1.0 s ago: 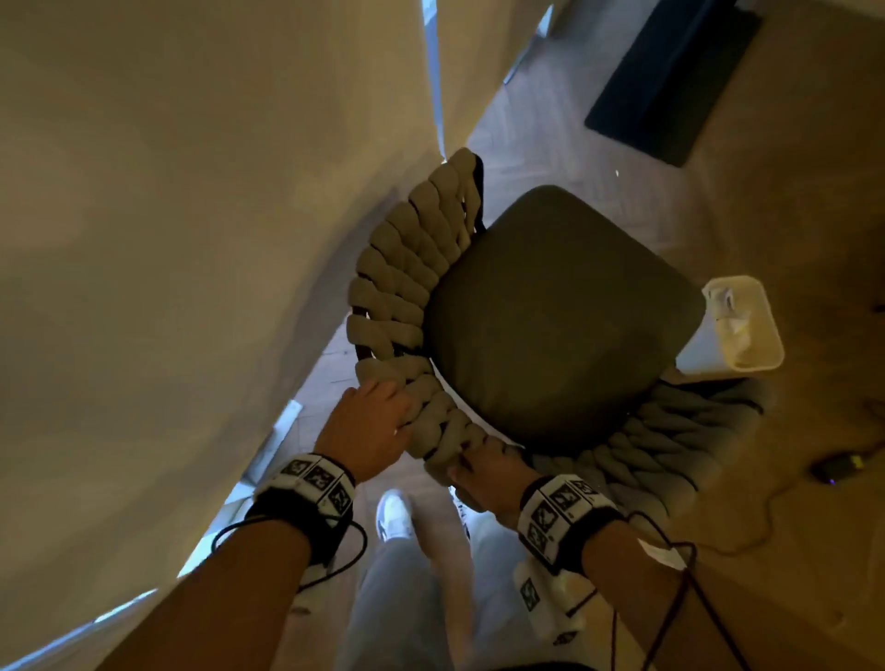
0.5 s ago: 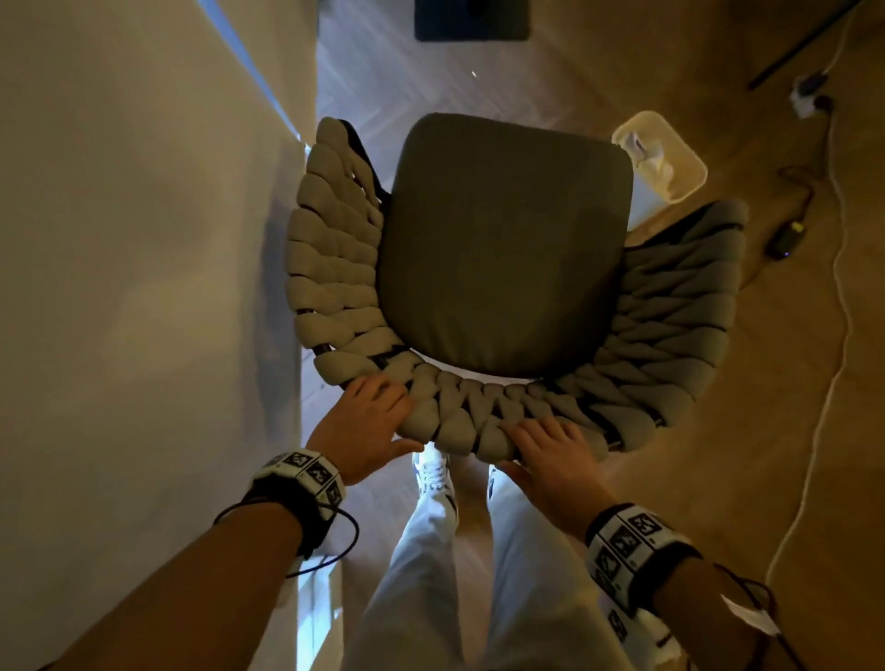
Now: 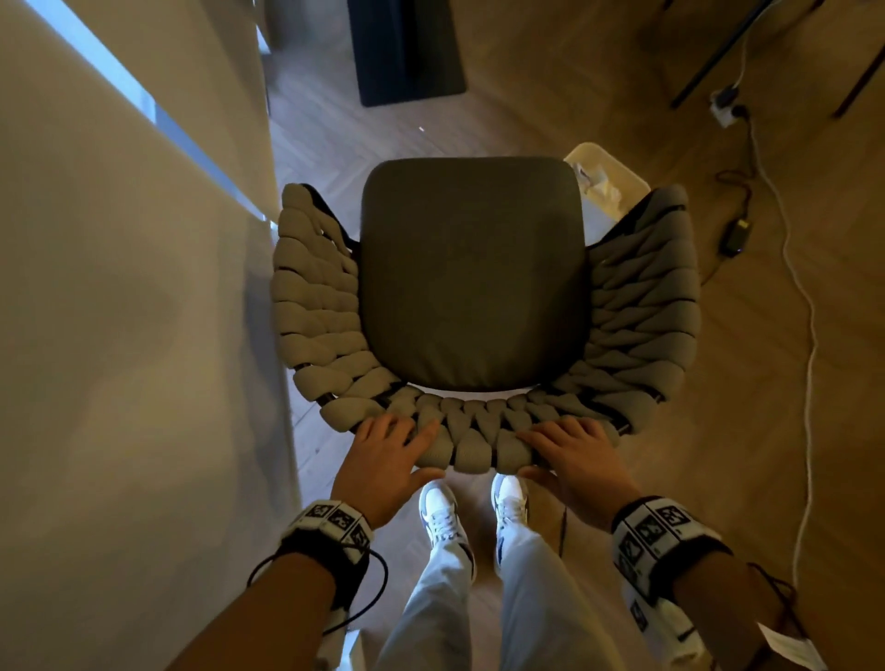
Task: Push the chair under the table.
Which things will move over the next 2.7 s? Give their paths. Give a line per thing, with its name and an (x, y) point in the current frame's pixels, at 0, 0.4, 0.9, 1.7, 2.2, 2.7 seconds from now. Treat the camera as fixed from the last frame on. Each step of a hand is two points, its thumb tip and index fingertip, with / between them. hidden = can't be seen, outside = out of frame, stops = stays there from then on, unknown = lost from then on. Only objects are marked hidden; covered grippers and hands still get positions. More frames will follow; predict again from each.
gray chair with woven backrest: (476, 307) (472, 229) (467, 96) outside outside outside
left hand: (443, 470)/(431, 430) (457, 373)/(441, 352) (447, 204)/(430, 209) (411, 52)/(398, 68) (403, 5)/(393, 18) (400, 22)/(386, 3)
right hand: (517, 473)/(519, 449) (527, 362)/(531, 345) (506, 202)/(504, 191) (464, 48)/(463, 44) outside/(460, 1) outside

